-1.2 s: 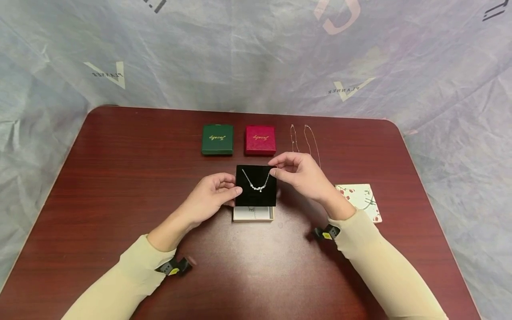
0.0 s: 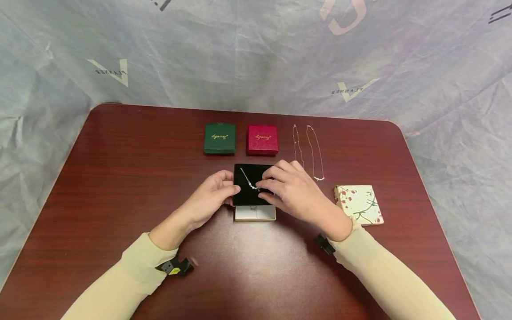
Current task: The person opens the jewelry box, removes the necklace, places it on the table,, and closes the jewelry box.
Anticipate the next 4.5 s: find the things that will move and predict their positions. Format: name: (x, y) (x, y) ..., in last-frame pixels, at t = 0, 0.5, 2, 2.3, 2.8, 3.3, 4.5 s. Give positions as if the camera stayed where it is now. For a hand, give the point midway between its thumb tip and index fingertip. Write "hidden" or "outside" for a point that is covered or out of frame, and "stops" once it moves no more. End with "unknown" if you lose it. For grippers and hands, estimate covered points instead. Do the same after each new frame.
silver necklace with beaded pendant: (254, 184) (253, 185) (251, 163) (250, 160) (246, 159) (246, 159) (264, 159)
right hand: (259, 191) (258, 190) (255, 163) (254, 158) (250, 158) (250, 157) (265, 154)

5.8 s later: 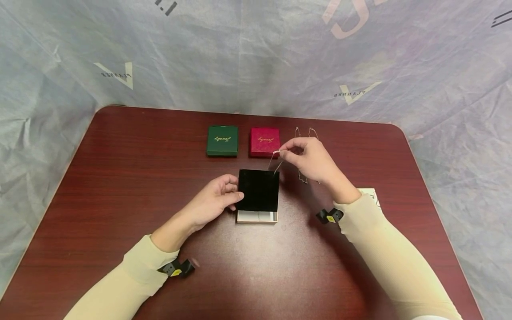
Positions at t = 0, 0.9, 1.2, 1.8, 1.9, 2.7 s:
silver necklace with beaded pendant: (274, 162) (273, 160) (274, 160) (277, 161) (278, 161) (293, 160)
right hand: (281, 153) (279, 153) (279, 152) (283, 151) (285, 151) (311, 141)

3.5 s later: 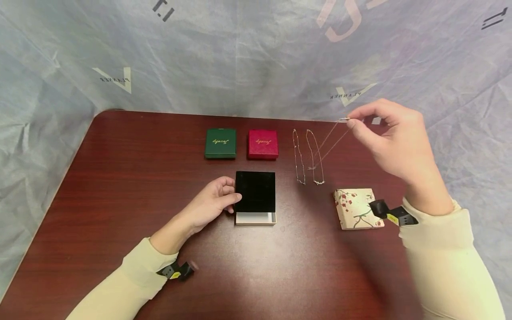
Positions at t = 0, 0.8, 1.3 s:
silver necklace with beaded pendant: (329, 143) (358, 133) (353, 103)
right hand: (353, 120) (389, 101) (381, 79)

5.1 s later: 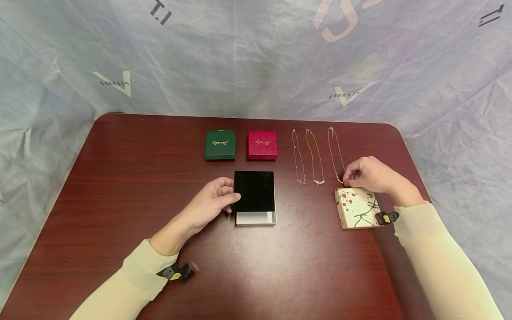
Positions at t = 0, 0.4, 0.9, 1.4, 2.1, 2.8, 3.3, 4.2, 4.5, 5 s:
black velvet insert pad: (254, 191) (254, 192) (255, 192) (255, 191) (256, 190) (257, 192) (258, 191) (269, 197) (272, 199) (273, 202)
left hand: (239, 193) (239, 193) (240, 193) (240, 192) (241, 192) (243, 194) (240, 191) (240, 200) (238, 202) (241, 204)
right hand: (347, 184) (346, 180) (329, 171) (306, 177) (277, 189) (268, 194) (269, 193) (280, 199) (283, 201) (283, 203)

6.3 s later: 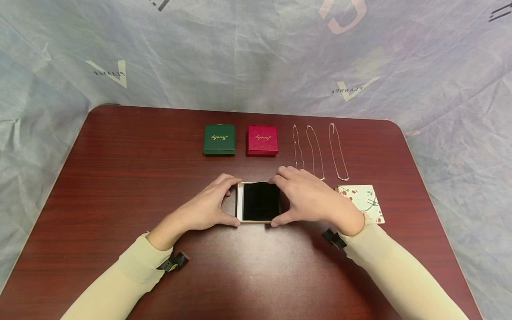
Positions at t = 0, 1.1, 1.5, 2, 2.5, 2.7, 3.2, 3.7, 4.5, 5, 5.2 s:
right hand: (272, 205) (266, 205) (267, 208) (268, 208) (269, 205) (269, 205) (268, 206) (268, 207) (267, 207) (271, 202) (281, 199)

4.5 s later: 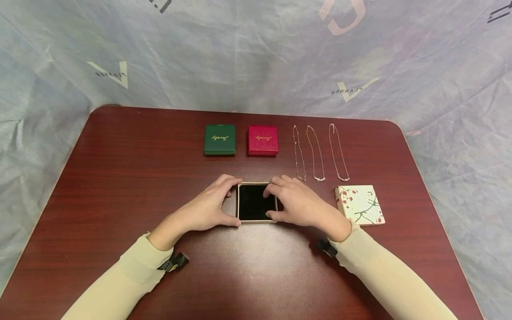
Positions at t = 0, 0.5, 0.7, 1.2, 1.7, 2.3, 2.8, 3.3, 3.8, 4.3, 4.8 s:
cream floral box lid: (360, 204) (360, 204) (360, 204) (360, 204) (360, 204) (360, 204) (359, 205) (355, 206) (343, 198) (319, 192) (290, 194)
right hand: (267, 207) (272, 202) (282, 199) (322, 196) (351, 203) (362, 207) (362, 207) (360, 208) (347, 201) (323, 195) (294, 196)

